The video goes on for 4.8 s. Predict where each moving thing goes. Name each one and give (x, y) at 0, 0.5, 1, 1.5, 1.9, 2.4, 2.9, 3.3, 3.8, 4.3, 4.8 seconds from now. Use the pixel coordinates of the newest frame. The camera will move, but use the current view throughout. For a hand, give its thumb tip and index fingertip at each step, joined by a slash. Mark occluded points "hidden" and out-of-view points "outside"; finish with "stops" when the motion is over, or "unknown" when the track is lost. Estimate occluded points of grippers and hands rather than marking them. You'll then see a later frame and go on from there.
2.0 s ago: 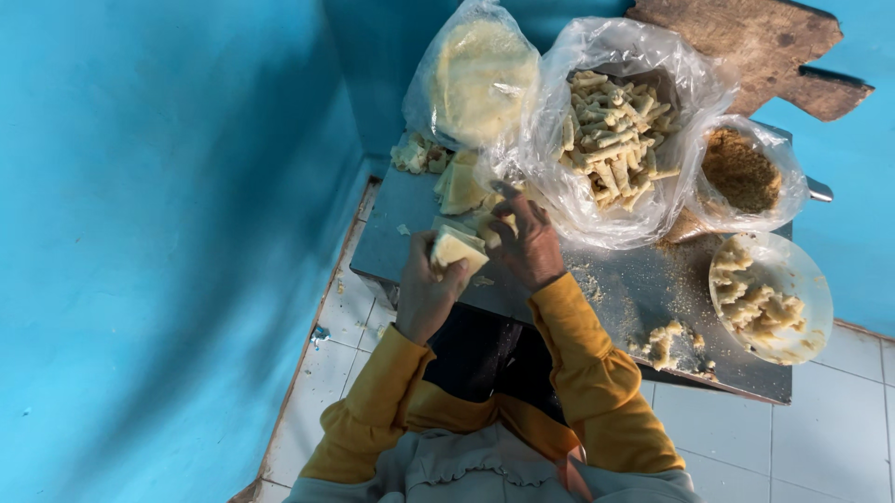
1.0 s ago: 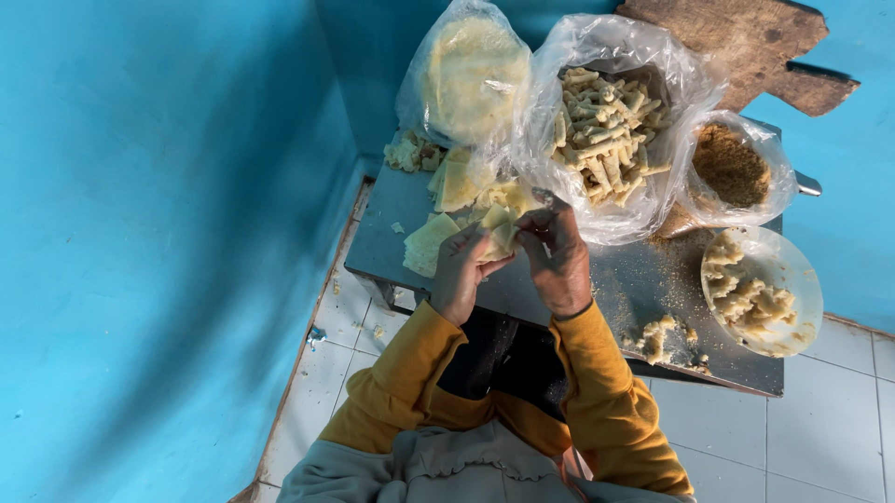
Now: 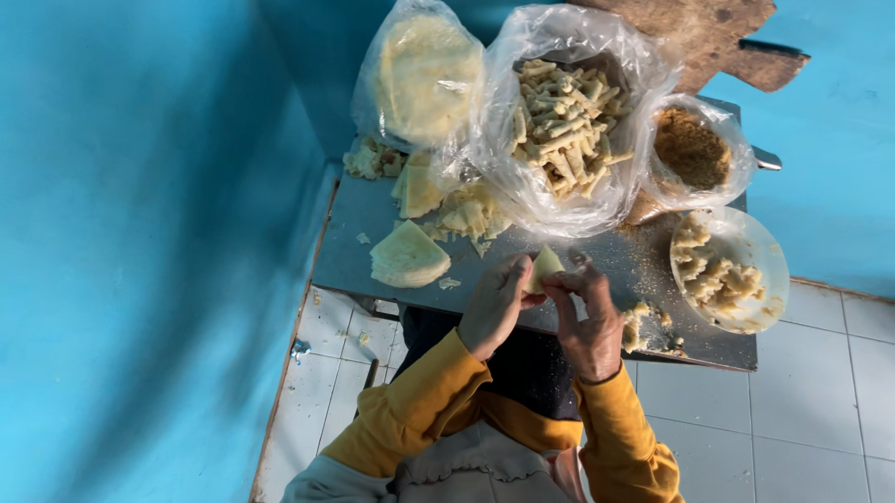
thin triangular pastry wrapper: (545, 270) (561, 281) (562, 298) (570, 297) (564, 295) (553, 319) (584, 309) (536, 288) (527, 295) (539, 290) (539, 288)
thin triangular pastry wrapper: hidden hidden hidden hidden hidden hidden (524, 304) (449, 227) (445, 238) stops
left hand: (522, 260)/(539, 255) (550, 297)/(550, 273) (565, 300)/(555, 285) (574, 317)/(563, 286) (553, 309)/(551, 293) (542, 305)/(546, 285) (510, 293)/(513, 292) (473, 267)/(484, 248) (511, 314)/(509, 303) (533, 288)/(534, 281) (544, 291)/(543, 281)
right hand: (552, 290)/(577, 253) (571, 300)/(595, 264) (576, 314)/(591, 276) (583, 314)/(604, 281) (572, 314)/(594, 282) (562, 315)/(578, 285) (615, 311)/(626, 294) (544, 301)/(552, 277) (650, 338)/(659, 307) (548, 300)/(574, 261) (557, 306)/(580, 267)

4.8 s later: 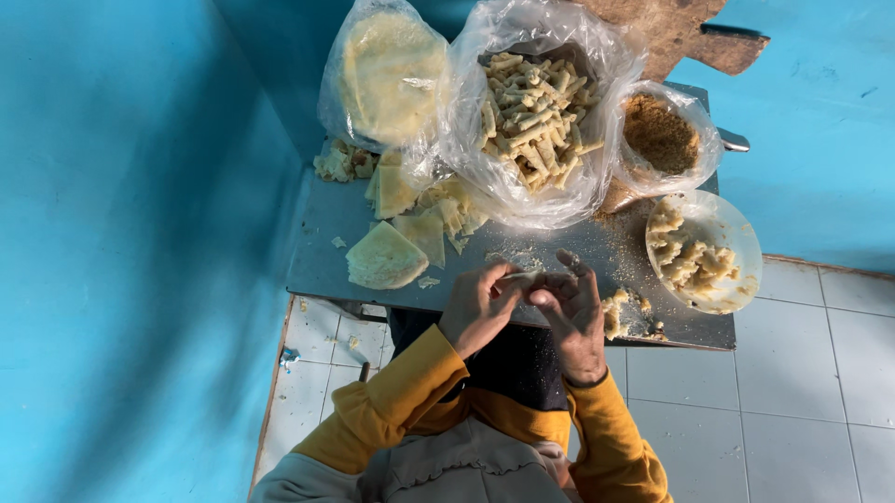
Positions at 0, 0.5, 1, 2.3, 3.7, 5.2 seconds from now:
thin triangular pastry wrapper: (520, 279) (526, 296) (530, 295) (523, 294) stops
left hand: (525, 282)/(523, 272) (519, 293)/(525, 291) (522, 300)/(523, 294) (495, 312)/(503, 304) stops
right hand: (538, 296)/(560, 256) (542, 296)/(555, 259) (538, 297)/(555, 257) (667, 313)/(638, 292) (551, 289)/(528, 259) (665, 143)/(652, 125)

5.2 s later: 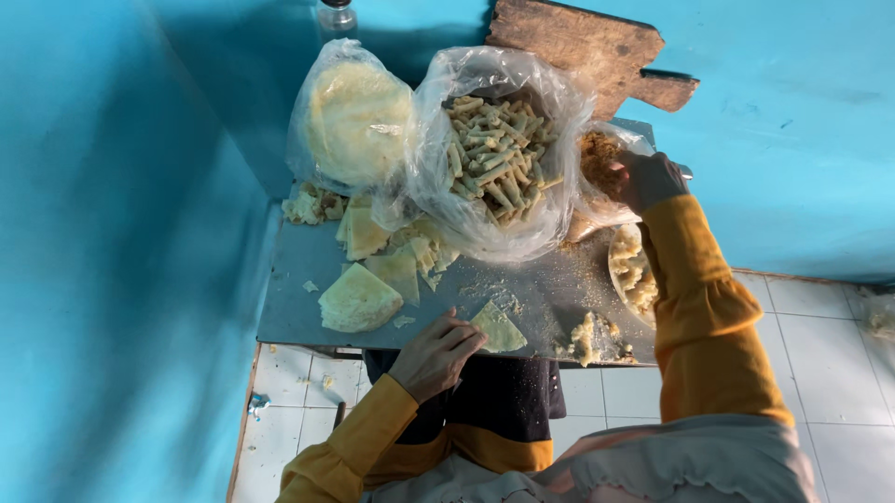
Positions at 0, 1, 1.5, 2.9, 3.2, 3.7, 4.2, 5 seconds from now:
thin triangular pastry wrapper: (498, 328) (485, 323) (488, 329) (490, 322) (489, 318) (488, 318) (493, 312) (479, 299)
left hand: (469, 353)/(483, 336) (470, 351)/(474, 342) (468, 348)/(469, 346) (478, 340)/(482, 332) (484, 344)/(486, 328) (483, 326)/(479, 319) (477, 323)/(478, 313) (461, 323)/(442, 280)
right hand: (619, 177)/(606, 161) (492, 336)/(492, 319) (509, 357)/(501, 345) (501, 347)/(495, 317) (499, 335)/(499, 295) (499, 325)/(498, 278) (502, 318)/(503, 279) (497, 298)/(495, 262)

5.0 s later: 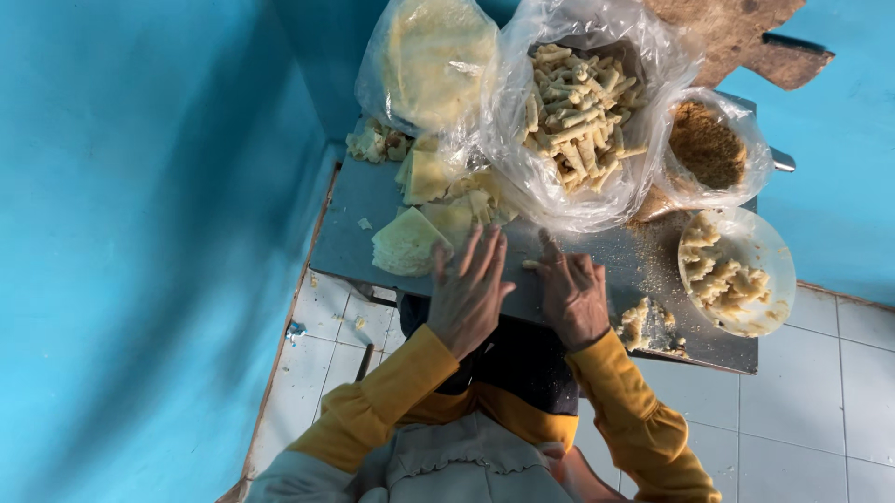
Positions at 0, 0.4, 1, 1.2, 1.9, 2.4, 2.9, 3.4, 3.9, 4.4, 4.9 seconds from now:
thin triangular pastry wrapper: (531, 264) (560, 147) hidden hidden hidden hidden hidden hidden hidden hidden hidden
thin triangular pastry wrapper: (449, 218) (449, 218) (449, 218) (443, 221) (518, 254) (533, 288) stops
left hand: (510, 285)/(498, 238) (400, 244)/(401, 216) (413, 243)/(409, 219) (413, 248)/(412, 227) (418, 254)/(418, 235) (516, 319)/(517, 300) (517, 305)/(519, 293) (519, 292)/(516, 287) (515, 309)/(515, 296) (511, 318)/(517, 302) (510, 317)/(518, 301)
right hand: (549, 266)/(556, 228) (557, 188)/(537, 143) (468, 214)/(461, 180) (459, 222)/(449, 189) (539, 247)/(517, 207) (660, 307)/(649, 284) (676, 378)/(648, 339) (555, 317)/(565, 294) (581, 302)/(568, 288) (564, 294)/(542, 268) (571, 319)/(553, 303)

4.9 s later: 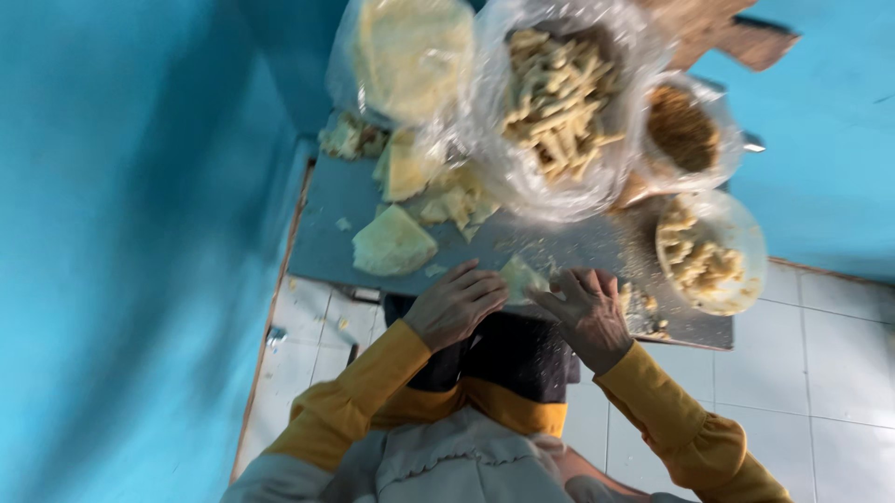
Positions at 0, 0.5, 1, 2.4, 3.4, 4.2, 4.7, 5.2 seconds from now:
thin triangular pastry wrapper: (522, 281) (526, 280) (523, 281) (523, 280) (524, 270) (519, 271) (520, 275) (508, 257)
left hand: (498, 309)/(505, 293) (496, 304)/(506, 291) (494, 291)/(488, 280) (508, 308)/(516, 289) (505, 297)/(509, 279) (501, 284)/(503, 275) (504, 304)/(500, 279) (495, 295)/(487, 257)
right hand: (558, 308)/(540, 293) (674, 144)/(663, 115) (684, 130)/(711, 105) (556, 286)/(551, 256) (530, 288)/(530, 260) (530, 274)/(531, 241) (536, 289)/(530, 261) (517, 255)/(528, 222)

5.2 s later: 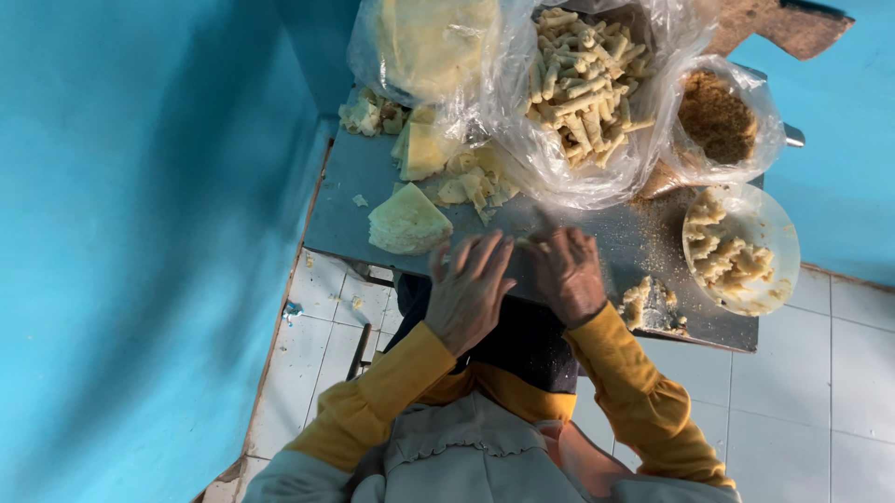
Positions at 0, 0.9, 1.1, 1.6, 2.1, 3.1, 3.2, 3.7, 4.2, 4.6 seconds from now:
thin triangular pastry wrapper: hidden hidden hidden (411, 202) (499, 228) (538, 262) (534, 265) (536, 275) (635, 238) (543, 259)
left hand: (508, 280)/(502, 241) (384, 255)/(388, 234) (394, 251)/(401, 232) (408, 246)/(414, 229) (490, 246)/(493, 237) (528, 269)/(531, 264) (528, 269)/(531, 265) (526, 274)/(523, 272) (430, 213)/(423, 207) (507, 284)/(515, 269)
right hand: (533, 242)/(546, 207) (413, 228)/(413, 185) (414, 225)/(413, 180) (428, 204)/(435, 166) (509, 259)/(535, 234) (546, 284)/(590, 248) (550, 282)/(589, 246) (551, 282)/(588, 245) (612, 263)/(651, 236) (608, 299)/(609, 275)

